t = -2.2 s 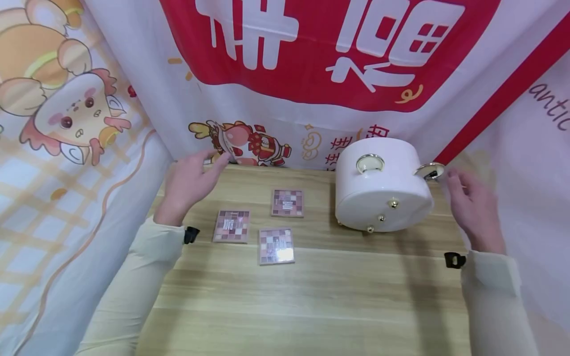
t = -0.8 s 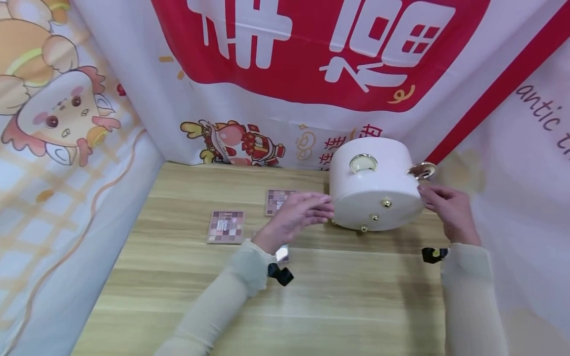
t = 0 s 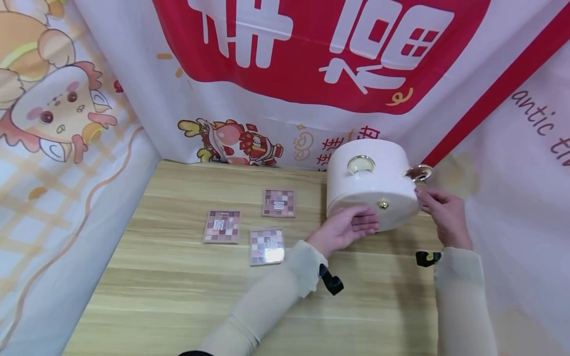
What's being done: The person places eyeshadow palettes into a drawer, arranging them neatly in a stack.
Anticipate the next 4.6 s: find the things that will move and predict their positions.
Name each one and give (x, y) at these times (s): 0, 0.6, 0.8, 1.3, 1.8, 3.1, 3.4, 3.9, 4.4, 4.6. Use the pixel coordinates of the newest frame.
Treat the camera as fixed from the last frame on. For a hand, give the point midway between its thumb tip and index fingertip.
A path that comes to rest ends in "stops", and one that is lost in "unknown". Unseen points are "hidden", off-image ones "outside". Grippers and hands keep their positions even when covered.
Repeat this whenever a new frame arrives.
white drawer with gold knob: (376, 201) (376, 201) (377, 201) (378, 201) (379, 205) (382, 222) stops
left hand: (368, 209) (378, 205) (381, 205) (383, 205) (384, 214) (387, 248) (386, 250) (362, 255) (330, 243) (322, 242)

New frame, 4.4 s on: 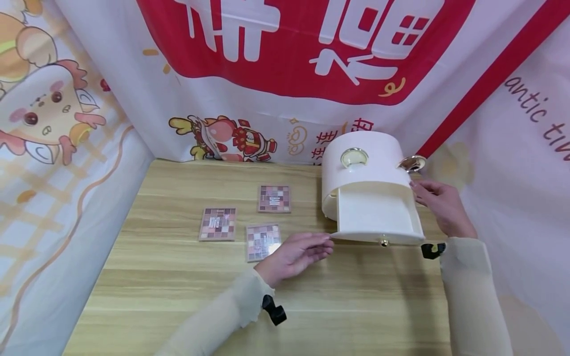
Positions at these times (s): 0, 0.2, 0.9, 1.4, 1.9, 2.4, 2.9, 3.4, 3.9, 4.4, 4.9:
square pink eyeshadow palette: (264, 242) (264, 242) (264, 242) (264, 242) (264, 242) (266, 242) (266, 241) (266, 239) (271, 232) (277, 222) (285, 219)
left hand: (325, 238) (317, 236) (280, 226) (265, 231) (254, 241) (252, 243) (253, 242) (254, 238) (258, 232) (264, 223) (271, 218)

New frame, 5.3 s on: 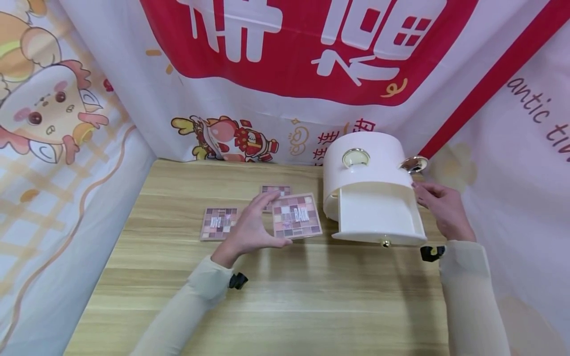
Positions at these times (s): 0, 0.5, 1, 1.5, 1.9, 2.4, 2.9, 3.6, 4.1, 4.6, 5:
square pink eyeshadow palette: (297, 217) (305, 213) (316, 212) (334, 212) (348, 215) (364, 215) (379, 214) (382, 206) (381, 206) (373, 212) (373, 212)
left hand: (282, 216) (291, 213) (301, 211) (319, 211) (333, 213) (347, 213) (362, 211) (372, 205) (373, 204) (365, 197) (353, 197)

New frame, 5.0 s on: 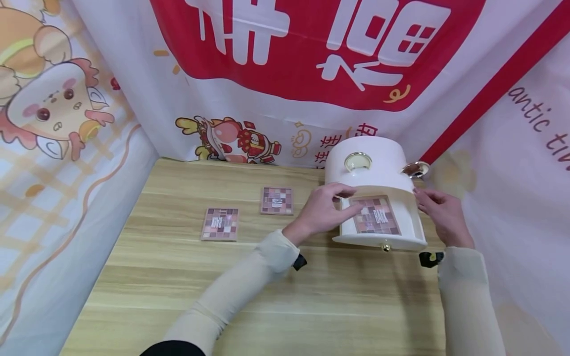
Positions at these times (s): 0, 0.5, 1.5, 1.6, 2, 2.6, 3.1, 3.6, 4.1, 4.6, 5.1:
square pink eyeshadow palette: (220, 224) (220, 224) (220, 224) (220, 224) (220, 224) (220, 224) (220, 224) (220, 224) (220, 224) (222, 221) (227, 212)
left hand: (355, 199) (333, 200) (288, 201) (284, 200) (267, 202) (241, 208) (224, 217) (214, 222) (210, 224) (210, 222) (214, 213)

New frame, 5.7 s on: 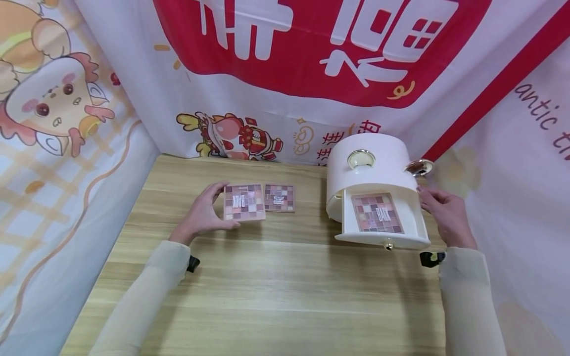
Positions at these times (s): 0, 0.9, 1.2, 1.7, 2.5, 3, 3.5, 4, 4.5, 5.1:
square pink eyeshadow palette: (244, 202) (268, 199) (277, 196) (297, 198) (341, 206) (370, 211) (385, 214) stops
left hand: (230, 202) (253, 199) (262, 196) (281, 196) (323, 203) (349, 208) (368, 212) (380, 209) stops

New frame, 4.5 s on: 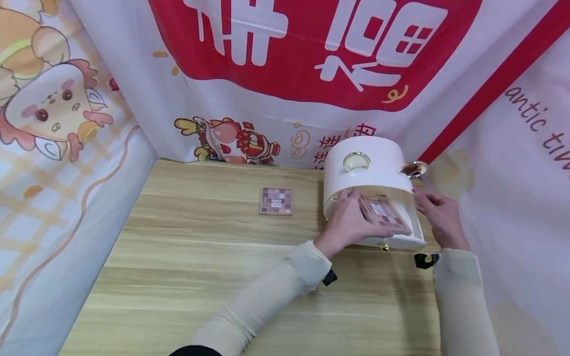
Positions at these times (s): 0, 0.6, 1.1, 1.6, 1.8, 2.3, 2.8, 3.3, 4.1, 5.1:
left hand: (371, 206) (372, 208) (373, 209) (361, 204) (349, 200) (312, 191) (288, 192) (275, 195) (267, 199) (265, 199)

